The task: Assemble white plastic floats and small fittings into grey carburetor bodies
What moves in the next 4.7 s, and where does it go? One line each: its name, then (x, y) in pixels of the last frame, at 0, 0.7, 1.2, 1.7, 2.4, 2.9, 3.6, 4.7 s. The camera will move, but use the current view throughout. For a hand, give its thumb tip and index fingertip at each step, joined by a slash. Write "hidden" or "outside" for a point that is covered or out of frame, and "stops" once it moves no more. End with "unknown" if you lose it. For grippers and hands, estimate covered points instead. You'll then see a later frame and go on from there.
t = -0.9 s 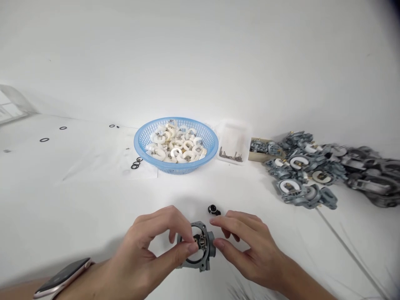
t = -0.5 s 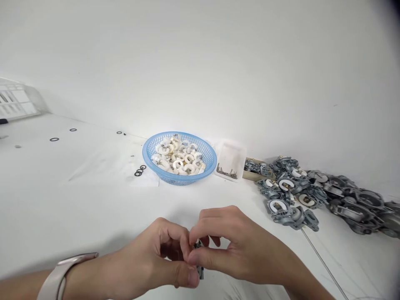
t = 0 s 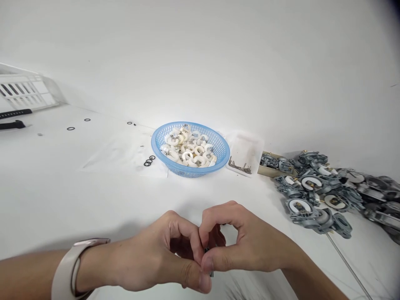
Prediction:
left hand: outside/(198, 281) outside/(194, 277) outside/(196, 291) outside outside outside outside/(208, 296) outside/(209, 294)
right hand: (197, 275)/(206, 253) (196, 274)/(209, 254) (197, 299)/(212, 256) outside/(208, 260) outside/(209, 265) (203, 292)/(207, 262) (202, 296)/(208, 267) (200, 294)/(208, 264)

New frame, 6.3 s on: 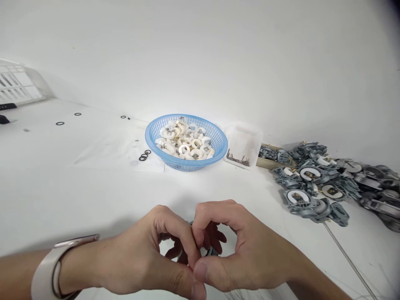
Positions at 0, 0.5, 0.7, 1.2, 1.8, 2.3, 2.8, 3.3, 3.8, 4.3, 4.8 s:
left hand: outside/(200, 294) outside/(200, 290) outside/(199, 294) outside/(197, 290) outside/(197, 299) outside outside outside/(192, 291) outside/(191, 276) (206, 297)/(185, 270) (206, 283)/(188, 263)
right hand: (194, 286)/(203, 256) (196, 281)/(204, 256) (197, 281)/(206, 258) (186, 289)/(200, 258) (183, 296)/(200, 260) outside/(200, 261) outside/(201, 262) outside/(202, 266) (209, 243)/(220, 250) (212, 237)/(222, 248) (208, 239)/(216, 250)

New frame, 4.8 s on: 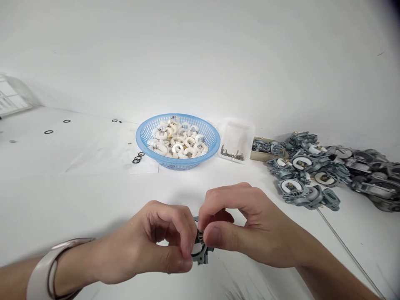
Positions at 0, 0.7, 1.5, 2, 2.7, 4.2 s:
small metal pin fitting: hidden hidden hidden (186, 228) (189, 217) (185, 223)
right hand: (193, 234)/(203, 244) (183, 248)/(196, 248) (185, 251)/(196, 249) (179, 245)/(192, 245) (190, 212)/(186, 220) (197, 228)/(186, 230)

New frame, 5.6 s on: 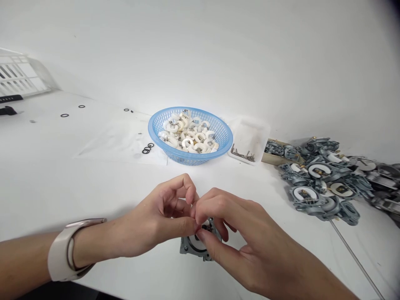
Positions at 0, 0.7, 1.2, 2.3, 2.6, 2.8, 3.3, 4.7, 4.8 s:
left hand: (203, 223)/(185, 208) (202, 215)/(184, 204) (204, 214)/(185, 205) (201, 214)/(193, 214) (201, 211)/(193, 214) (203, 211)/(192, 212) (201, 210)/(193, 213) (201, 214)/(194, 220) (201, 215)/(193, 220)
right hand: (209, 227)/(202, 233) (212, 222)/(197, 230) (209, 221)/(196, 229) (217, 216)/(205, 220) stops

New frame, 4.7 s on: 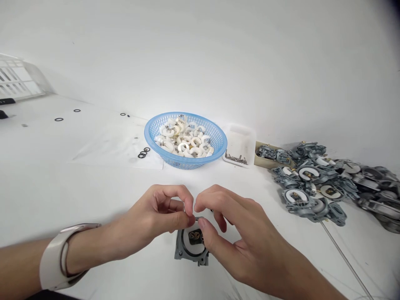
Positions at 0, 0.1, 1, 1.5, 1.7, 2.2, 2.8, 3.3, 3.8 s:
right hand: (209, 220)/(197, 220) (209, 220)/(197, 219) (210, 222)/(197, 222) (206, 225)/(193, 226) (206, 227)/(194, 230) (205, 227)/(193, 235) stops

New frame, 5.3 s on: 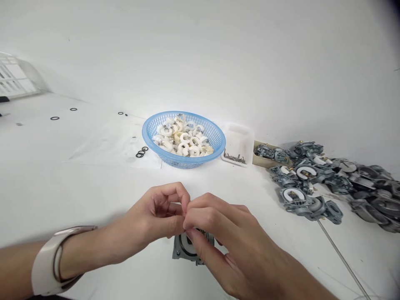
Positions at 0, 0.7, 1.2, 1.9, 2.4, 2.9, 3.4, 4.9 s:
left hand: (195, 221)/(185, 218) (196, 221)/(186, 223) (193, 219)/(180, 223) (194, 220)/(182, 223) (194, 220)/(182, 223) (195, 223)/(187, 224) (199, 220)/(188, 224) (189, 228)/(186, 223)
right hand: (204, 227)/(189, 238) (206, 222)/(197, 226) (211, 219)/(201, 220) (210, 219)/(199, 222) (208, 222)/(197, 225) (208, 226)/(193, 226) (208, 234)/(191, 233) (205, 231)/(181, 244)

